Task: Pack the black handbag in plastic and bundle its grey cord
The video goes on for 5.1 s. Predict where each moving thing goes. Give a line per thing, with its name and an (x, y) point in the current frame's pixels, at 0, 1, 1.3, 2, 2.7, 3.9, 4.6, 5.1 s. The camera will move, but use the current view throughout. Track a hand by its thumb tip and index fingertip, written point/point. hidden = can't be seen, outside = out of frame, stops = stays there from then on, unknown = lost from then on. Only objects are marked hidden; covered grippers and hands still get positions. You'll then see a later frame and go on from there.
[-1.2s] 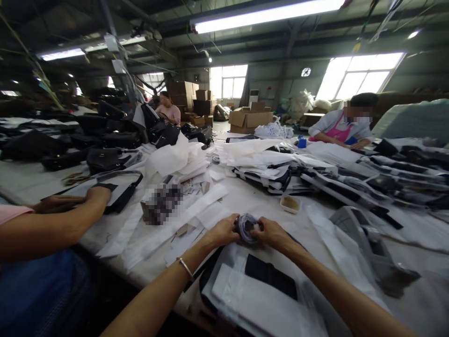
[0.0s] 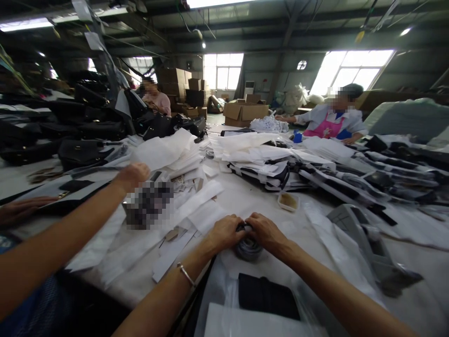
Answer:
cardboard band strip: hidden hidden hidden hidden (203, 202) (238, 198) (251, 236) (250, 241)
right hand: (252, 231)/(248, 229) (251, 229)/(249, 230) (253, 229)/(251, 229) (216, 201)/(211, 188) (208, 194)/(201, 182) (253, 206)/(250, 205) (269, 249)/(266, 248) (258, 246)/(263, 246)

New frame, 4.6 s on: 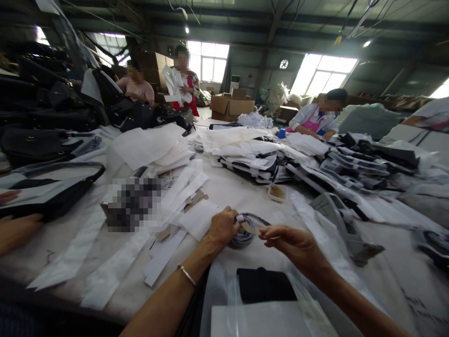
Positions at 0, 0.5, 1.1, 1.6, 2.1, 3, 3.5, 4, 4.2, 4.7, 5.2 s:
cardboard band strip: (250, 228) (248, 233) (239, 216) (236, 210) (239, 210) (236, 211) (237, 214) (236, 217) (236, 216) (242, 222) (246, 224)
left hand: (236, 221)/(237, 217) (236, 220)/(238, 218) (237, 219)/(240, 215) (239, 228)/(238, 217) (238, 224)/(239, 218) (237, 221)/(236, 219) (237, 220)/(234, 218) (237, 220)/(235, 219) (238, 220)/(235, 217) (244, 217)/(243, 224) (253, 228)/(251, 227)
right hand: (268, 240)/(264, 239) (256, 238)/(260, 237) (243, 221)/(238, 222) (242, 222)/(242, 222) (238, 211)/(238, 204) (243, 210)/(239, 206) (239, 218)/(236, 219) (242, 219)/(236, 220) (244, 219)/(239, 220) (247, 223)/(242, 227) (252, 229)/(248, 230)

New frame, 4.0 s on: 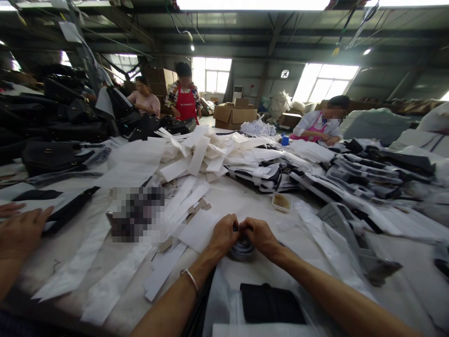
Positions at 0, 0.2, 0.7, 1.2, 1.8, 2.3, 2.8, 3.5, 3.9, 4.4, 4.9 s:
coiled grey cord: (242, 246) (241, 246) (245, 252) (260, 245) (270, 259) (273, 269) (289, 280) (265, 270) (258, 272) (253, 272) (252, 271)
black handbag in plastic wrap: (267, 310) (267, 310) (267, 310) (271, 327) outside outside outside outside outside outside outside
cardboard band strip: (239, 227) (238, 227) (245, 234) (251, 237) hidden hidden hidden (253, 254) (252, 258) (254, 262) hidden
left hand: (240, 231)/(237, 229) (241, 230)/(238, 227) (247, 228)/(246, 236) (256, 240)/(254, 239) (257, 253)/(256, 252) (259, 258)/(248, 261) (266, 274)/(253, 271) (256, 264)/(250, 266) (256, 261)/(250, 263) (255, 268)/(251, 265) (255, 266)/(251, 260)
right hand: (245, 230)/(239, 230) (247, 230)/(241, 231) (249, 235)/(244, 239) (255, 240)/(251, 242) (288, 241)/(285, 236) (408, 263)/(393, 264) (393, 253)/(385, 254) (331, 272)/(317, 259) (255, 263)/(258, 251) (251, 261)/(260, 268) (260, 264)/(246, 257)

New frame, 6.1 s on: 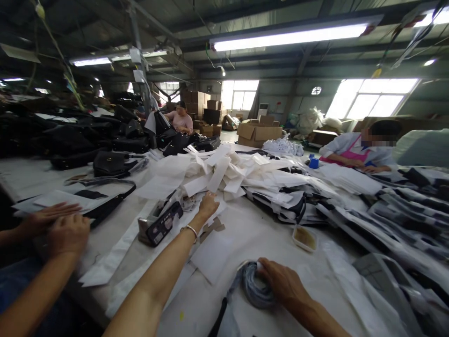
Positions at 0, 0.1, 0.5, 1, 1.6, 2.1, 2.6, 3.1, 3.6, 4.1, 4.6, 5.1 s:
coiled grey cord: (257, 285) (258, 280) (262, 238) (273, 311) stops
brown hang tag with string: hidden hidden hidden hidden hidden hidden (201, 203) (224, 291) (238, 301) (244, 309) (238, 318) (240, 321)
left hand: (220, 201)/(218, 196) (221, 198)/(218, 193) (220, 207)/(219, 201) (222, 205)/(222, 199) (244, 259)/(248, 249) (205, 205)/(202, 200) (206, 191)/(206, 195) (239, 247)/(241, 251) (260, 283)/(262, 274) (269, 301)/(264, 272) (255, 288)/(250, 292) (251, 278)/(247, 285)
right hand: (263, 270)/(259, 268) (264, 271)/(260, 268) (257, 239)/(260, 239) (265, 239)/(264, 228) (274, 327)/(261, 285) outside/(249, 301) (260, 332)/(251, 290) (282, 329)/(272, 323) (245, 286)/(236, 272) (255, 291)/(249, 292) (265, 297)/(258, 293) (268, 290)/(267, 285)

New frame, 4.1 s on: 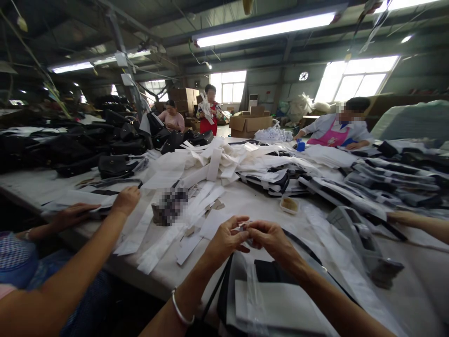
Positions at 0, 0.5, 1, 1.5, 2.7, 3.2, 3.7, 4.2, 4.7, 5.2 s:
brown hang tag with string: (239, 242) (235, 248) (237, 250) (239, 254) (235, 242) (234, 240) (233, 238) (230, 235) stops
left hand: (253, 231)/(252, 221) (245, 229)/(243, 234) (243, 225)/(241, 231) (248, 229)/(244, 233) (237, 238)/(241, 241) (231, 234)/(231, 236) (234, 228)/(231, 232) (232, 228)/(232, 228) (234, 234)/(232, 227) (226, 231)/(222, 236)
right hand: (245, 230)/(242, 234) (253, 233)/(248, 233) (253, 228)/(254, 227) (259, 221)/(258, 227) (242, 246)/(241, 245) (254, 252)/(241, 244) (235, 237)/(238, 238) (228, 238)/(231, 236) (231, 234)/(233, 234) (232, 238)/(234, 239)

